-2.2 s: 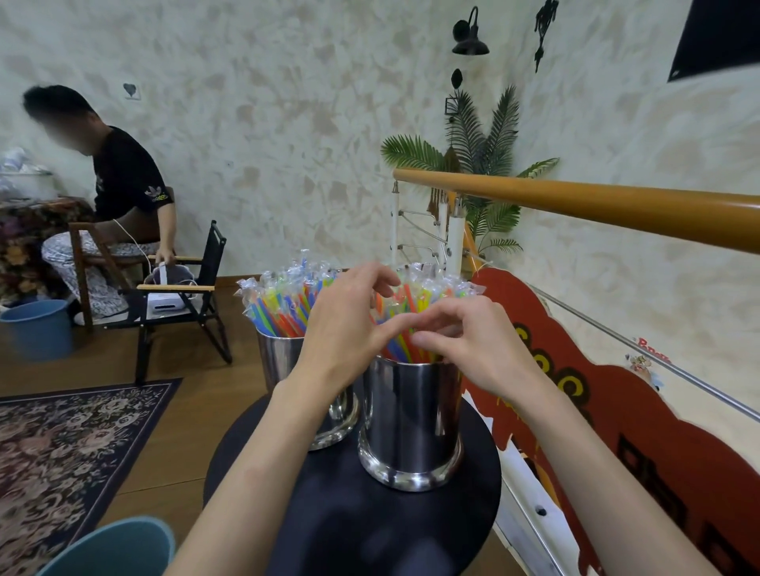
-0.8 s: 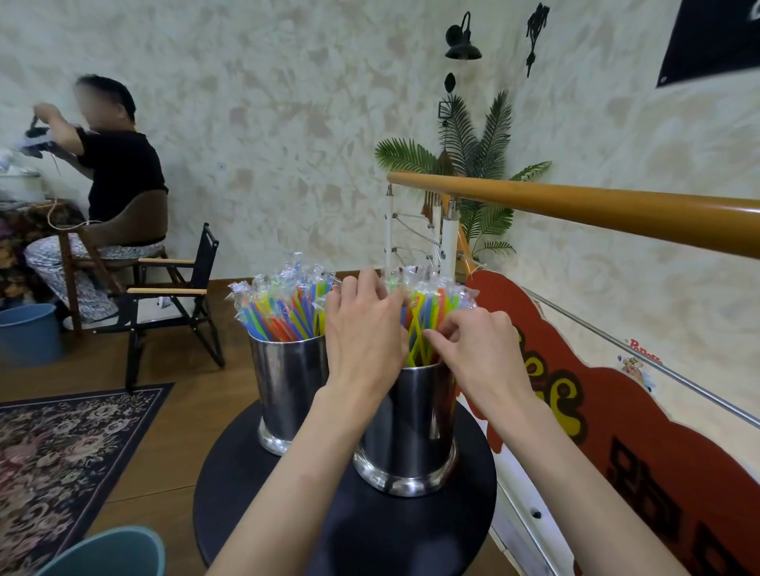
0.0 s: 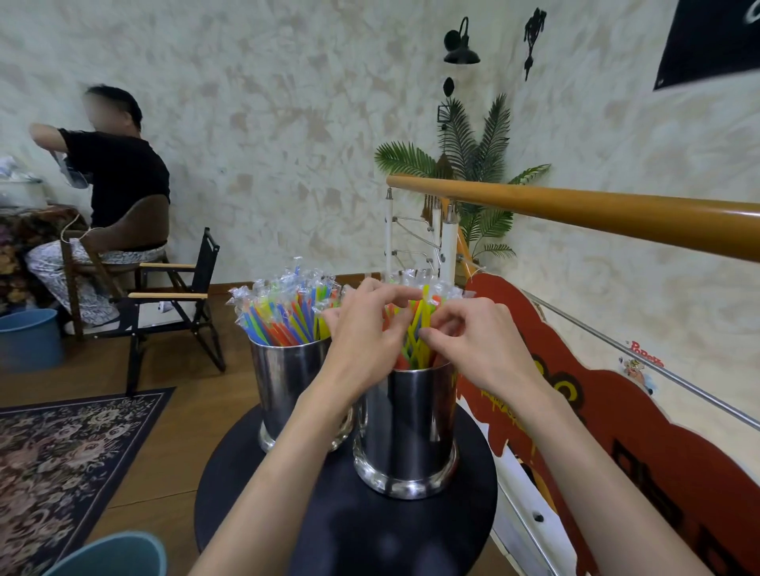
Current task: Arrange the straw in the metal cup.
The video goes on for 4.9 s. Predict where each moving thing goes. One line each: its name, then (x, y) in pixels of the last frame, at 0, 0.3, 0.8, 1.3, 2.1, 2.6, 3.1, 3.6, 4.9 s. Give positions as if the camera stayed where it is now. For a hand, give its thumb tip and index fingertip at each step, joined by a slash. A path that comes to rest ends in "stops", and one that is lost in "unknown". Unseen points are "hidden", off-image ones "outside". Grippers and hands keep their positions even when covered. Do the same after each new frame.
pair of wrapped yellow straws: (423, 323) (422, 308) (409, 295) (404, 257) (438, 255) (445, 222) (411, 310) hidden hidden
left hand: (411, 303)/(427, 291) (426, 330)/(422, 318) (413, 290)/(410, 300) (406, 250)/(405, 268) (392, 323)/(399, 299) (395, 328)/(396, 285) (409, 271)/(382, 226) (410, 310)/(411, 311) (427, 319)/(400, 286)
right hand: (417, 327)/(430, 334) (425, 295)/(432, 305) (427, 294)/(425, 293) (443, 301)/(407, 295) (434, 287)/(416, 267) (432, 238)/(430, 216) (397, 318)/(416, 328) (443, 281)/(432, 271) (438, 350)/(442, 336)

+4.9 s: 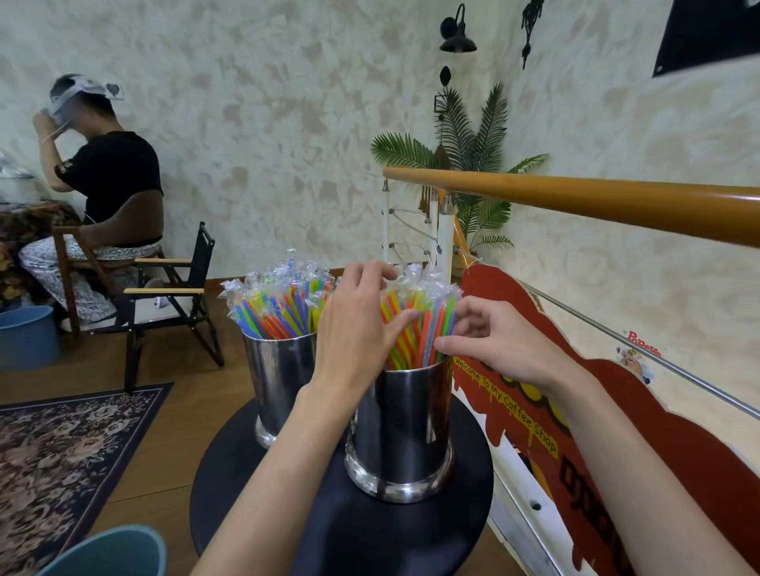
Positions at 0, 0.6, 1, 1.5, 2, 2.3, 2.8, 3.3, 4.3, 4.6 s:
bunch of wrapped red and blue straws: hidden hidden hidden hidden hidden hidden (410, 326) (408, 314) (420, 259) (439, 195)
left hand: (421, 310)/(393, 277) (404, 333)/(404, 320) (422, 326)/(405, 331) (407, 324)/(386, 330) (409, 324)/(400, 323) (410, 326)/(405, 326) (414, 316)/(412, 320) (417, 276)/(409, 293) (368, 250)/(376, 244) (371, 257)/(377, 253)
right hand: (432, 341)/(437, 327) (431, 338)/(436, 328) (424, 339)/(435, 325) (424, 327)/(461, 291) (411, 331)/(426, 317) (406, 332)/(424, 330) (405, 343)/(418, 338) (414, 321)/(422, 307) (415, 272)/(404, 249) (418, 213)/(419, 200)

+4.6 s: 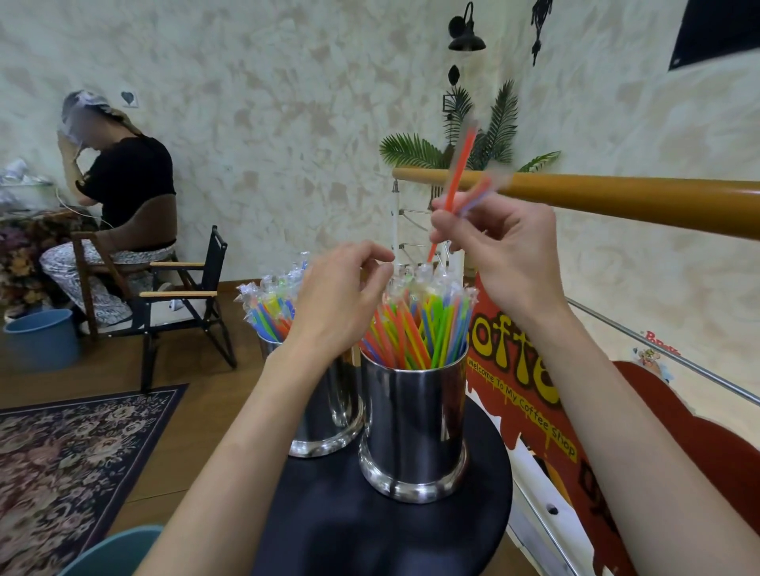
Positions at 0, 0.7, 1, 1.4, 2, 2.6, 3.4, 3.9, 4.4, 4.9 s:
bunch of wrapped red and blue straws: (457, 196) (417, 226) (396, 280) hidden hidden hidden hidden hidden hidden hidden
left hand: (388, 259)/(393, 255) (379, 243)/(380, 229) (399, 228)/(374, 180) (398, 270)/(396, 265) (419, 273)/(406, 272) (420, 336)/(396, 326) (447, 326)/(432, 325) (442, 311)/(431, 321) (428, 310)/(422, 321) (424, 314)/(426, 328)
right hand: (436, 215)/(437, 202) (398, 234)/(410, 249) (382, 296)/(411, 305) (410, 267)/(407, 252) (479, 330)/(470, 309) (459, 350)/(457, 333) (437, 355)/(451, 325) (443, 324)/(446, 326) (428, 331)/(454, 311) (431, 328)/(429, 310)

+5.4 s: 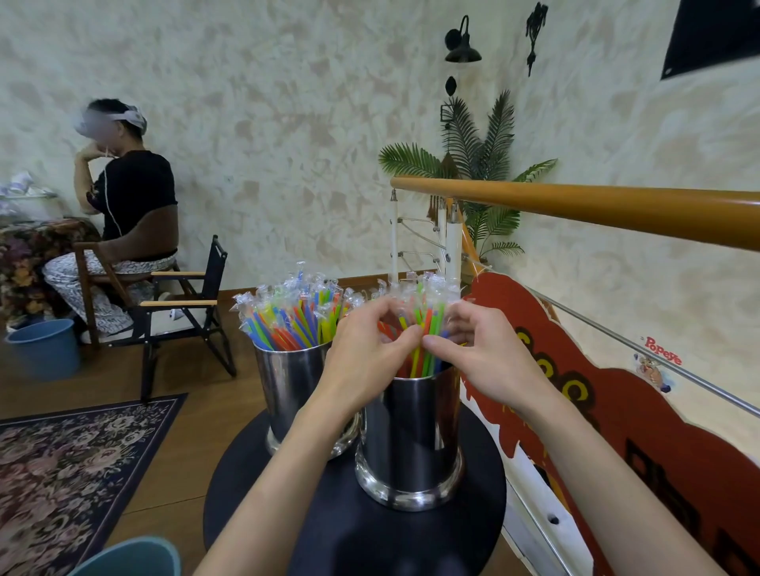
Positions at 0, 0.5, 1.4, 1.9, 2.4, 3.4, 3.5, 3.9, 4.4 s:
pair of wrapped green and red straws: hidden hidden hidden hidden hidden (395, 311) (396, 303) (407, 280) (400, 283)
left hand: (420, 326)/(414, 327) (418, 324)/(415, 320) (426, 331)/(414, 331) (408, 314)/(406, 314) (401, 303)/(399, 302) (387, 296)/(386, 296) (389, 285)/(391, 285) (395, 314)/(390, 301) (394, 325)/(388, 303)
right hand: (422, 337)/(419, 324) (421, 340)/(422, 315) (414, 341)/(440, 318) (415, 333)/(454, 298) (393, 330)/(412, 319) (395, 320)/(402, 317) (393, 317)/(398, 317) (403, 268)/(391, 260) (423, 264)/(386, 240)

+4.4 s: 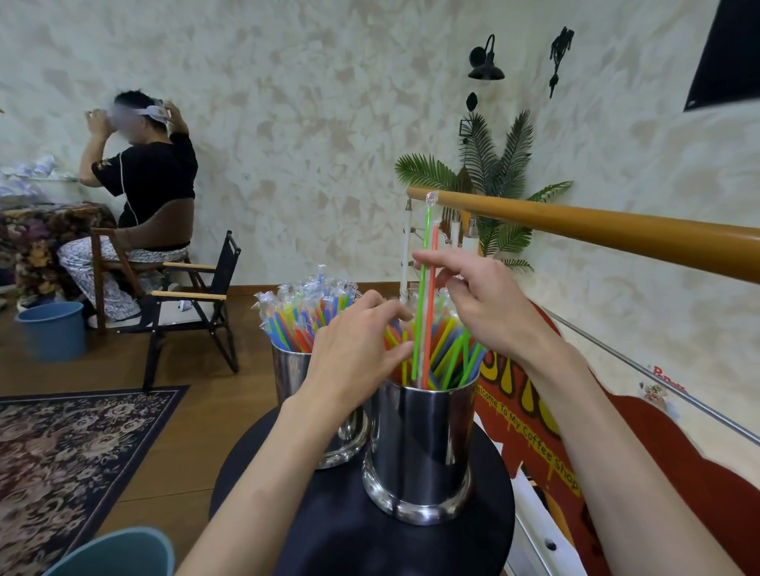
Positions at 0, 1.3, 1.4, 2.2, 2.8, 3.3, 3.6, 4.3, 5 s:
pair of wrapped green and red straws: (425, 295) (429, 294) (417, 301) (413, 324) (426, 335) hidden hidden hidden hidden
left hand: (415, 336)/(410, 313) (445, 364)/(412, 271) (448, 330)/(426, 279) (435, 329)/(402, 263) (441, 347)/(423, 327) (442, 289)/(411, 249) (473, 371)/(448, 303) (463, 365)/(428, 340) (408, 351)/(400, 342)
right hand: (450, 278)/(415, 251) (416, 330)/(437, 348) (417, 336)/(439, 350) (477, 295)/(479, 281) (500, 332)/(500, 317) (475, 355)/(468, 328) (474, 361)/(466, 338) (460, 366)/(466, 334) (453, 362)/(473, 333)

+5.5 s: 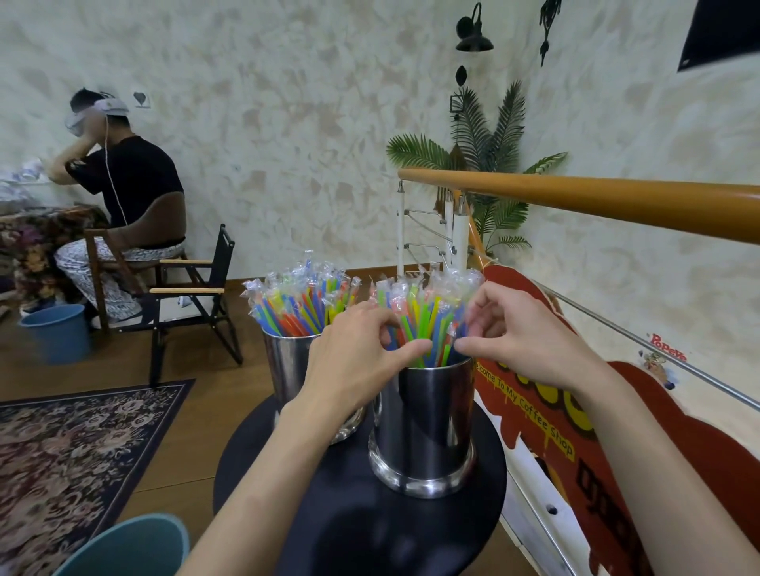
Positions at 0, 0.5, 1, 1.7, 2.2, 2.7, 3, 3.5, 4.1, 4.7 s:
wrapped blue straw: hidden hidden hidden hidden hidden (438, 306) (434, 298) (435, 260) (402, 283) (395, 298)
left hand: (434, 337)/(398, 339) (435, 330)/(398, 323) (429, 328)/(387, 329) (435, 331)/(408, 332) (421, 329)/(422, 330) (417, 329)/(418, 325) (407, 338)/(414, 326) (396, 323)/(405, 306) (407, 280)/(402, 272) (418, 317)/(388, 320)
right hand: (451, 345)/(465, 323) (440, 339)/(466, 314) (463, 321)/(479, 318) (448, 323)/(443, 322) (417, 340)/(429, 344) (434, 312)/(446, 299) (439, 308)/(416, 294) (452, 236)/(448, 219) (396, 308)/(413, 329) (465, 265)/(463, 265)

